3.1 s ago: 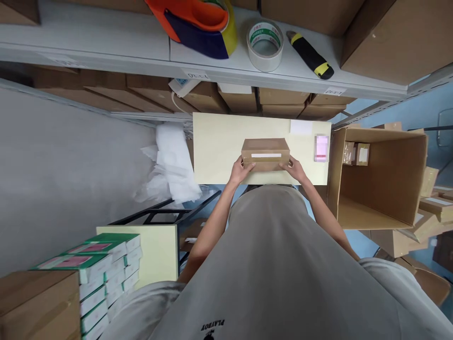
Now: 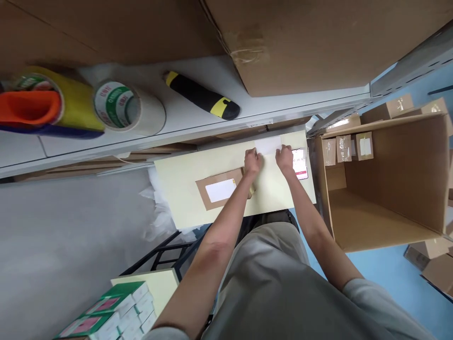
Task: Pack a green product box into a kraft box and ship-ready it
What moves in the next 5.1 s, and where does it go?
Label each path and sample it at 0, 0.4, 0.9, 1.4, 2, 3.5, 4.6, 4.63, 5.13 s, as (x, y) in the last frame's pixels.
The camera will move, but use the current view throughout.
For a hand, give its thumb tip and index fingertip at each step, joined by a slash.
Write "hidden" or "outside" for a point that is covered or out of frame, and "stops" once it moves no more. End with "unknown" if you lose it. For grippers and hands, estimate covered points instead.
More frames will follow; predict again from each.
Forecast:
white adhesive label: (268, 145) (266, 146) (264, 145) (244, 149) (244, 150) (159, 276) outside outside outside
left hand: (260, 154)/(260, 151) (256, 151)/(257, 152) (256, 144)/(252, 143) (232, 145)/(234, 150) (233, 149)/(235, 155) (172, 287)/(180, 262) outside/(68, 310) outside/(66, 311) outside/(47, 325)
right hand: (277, 149)/(278, 147) (277, 149)/(278, 149) (271, 150)/(267, 148) (254, 143)/(258, 148) (253, 140)/(261, 144) (166, 276)/(191, 256) outside/(80, 315) outside/(78, 315) outside/(48, 325)

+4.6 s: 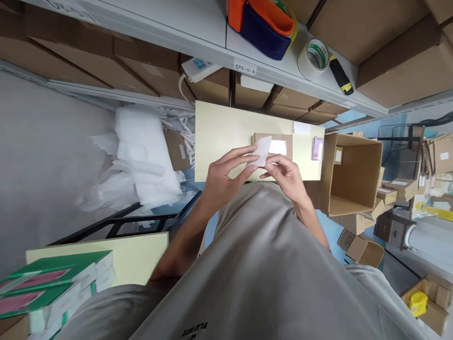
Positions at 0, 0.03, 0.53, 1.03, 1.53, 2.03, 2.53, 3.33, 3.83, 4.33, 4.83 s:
white adhesive label: (261, 151) (260, 152) (237, 169) (222, 171) (219, 157) (115, 154) (164, 160) (290, 167) (294, 160) (298, 159) (301, 163)
label backing paper: hidden hidden hidden hidden (231, 162) (247, 149) (177, 131) hidden hidden hidden hidden
left hand: (259, 168)/(260, 159) (257, 168)/(259, 160) (234, 171)/(242, 166) (213, 166)/(225, 170) (204, 142)/(209, 150) (95, 159)/(121, 166) (136, 167)/(154, 170) (291, 172)/(288, 177) (285, 169)/(288, 169) (300, 160)/(299, 153) (297, 162)/(296, 164)
right hand: (265, 165)/(262, 168) (263, 165)/(260, 168) (235, 165)/(236, 170) (217, 168)/(220, 172) (236, 164)/(239, 171) (250, 147)/(252, 150) (172, 130)/(179, 135) (295, 156)/(287, 159) (301, 154)/(294, 148) (298, 161)/(295, 148) (305, 161)/(306, 148)

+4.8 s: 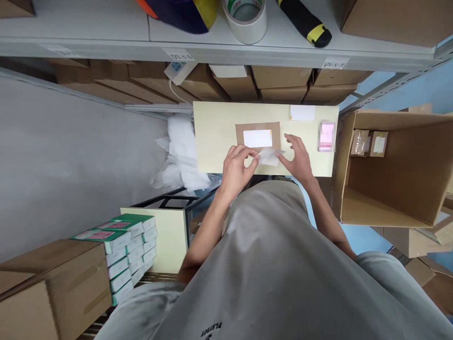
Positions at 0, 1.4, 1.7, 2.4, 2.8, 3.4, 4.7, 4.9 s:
white adhesive label: (268, 157) (256, 138) stops
left hand: (257, 156)/(258, 158) (246, 137)/(245, 139) (246, 139)/(245, 140) (246, 140)/(246, 142) (246, 141)/(246, 142) (246, 141)/(246, 142) (251, 137)/(242, 142) (247, 134)/(240, 142)
right hand: (276, 153)/(279, 137) (269, 135)/(273, 139) (270, 135)/(273, 139) (272, 137)/(273, 140) (272, 137)/(273, 140) (272, 139)/(272, 140) (268, 131)/(272, 139) (270, 130)/(273, 138)

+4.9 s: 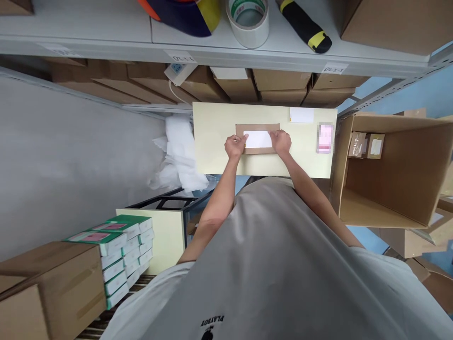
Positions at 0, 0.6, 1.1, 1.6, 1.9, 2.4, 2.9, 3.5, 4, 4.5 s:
small taped kraft box: (258, 138) (258, 138) (258, 138) (258, 142) (262, 152) (276, 164) (320, 168) (369, 188) (339, 184) (351, 169)
white adhesive label: (258, 139) (258, 139) (258, 139) (257, 141) (265, 141) hidden hidden (377, 184) hidden hidden
left hand: (247, 136)/(240, 143) (255, 136)/(242, 142) (247, 134)/(241, 142) (244, 152)/(237, 146) (242, 156)/(240, 146) (258, 159)/(256, 152) (302, 165)/(294, 152) (365, 183)/(366, 174) (336, 179)/(336, 173) (347, 180)/(346, 180)
right hand: (269, 132)/(273, 140) (262, 144)/(271, 142) (270, 144)/(276, 143) (272, 153)/(277, 152) (279, 166)/(283, 160) (289, 177)/(294, 174) (337, 185)/(326, 175) (365, 198)/(357, 196) unknown

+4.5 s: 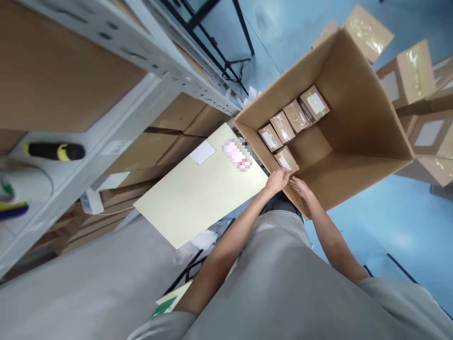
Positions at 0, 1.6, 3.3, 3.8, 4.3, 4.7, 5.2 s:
open carton of white foam sheets: outside outside outside outside (129, 336) (128, 271) (92, 308)
left hand: (287, 175)/(289, 173) outside outside outside outside (117, 287)/(123, 270) (105, 315)/(114, 296)

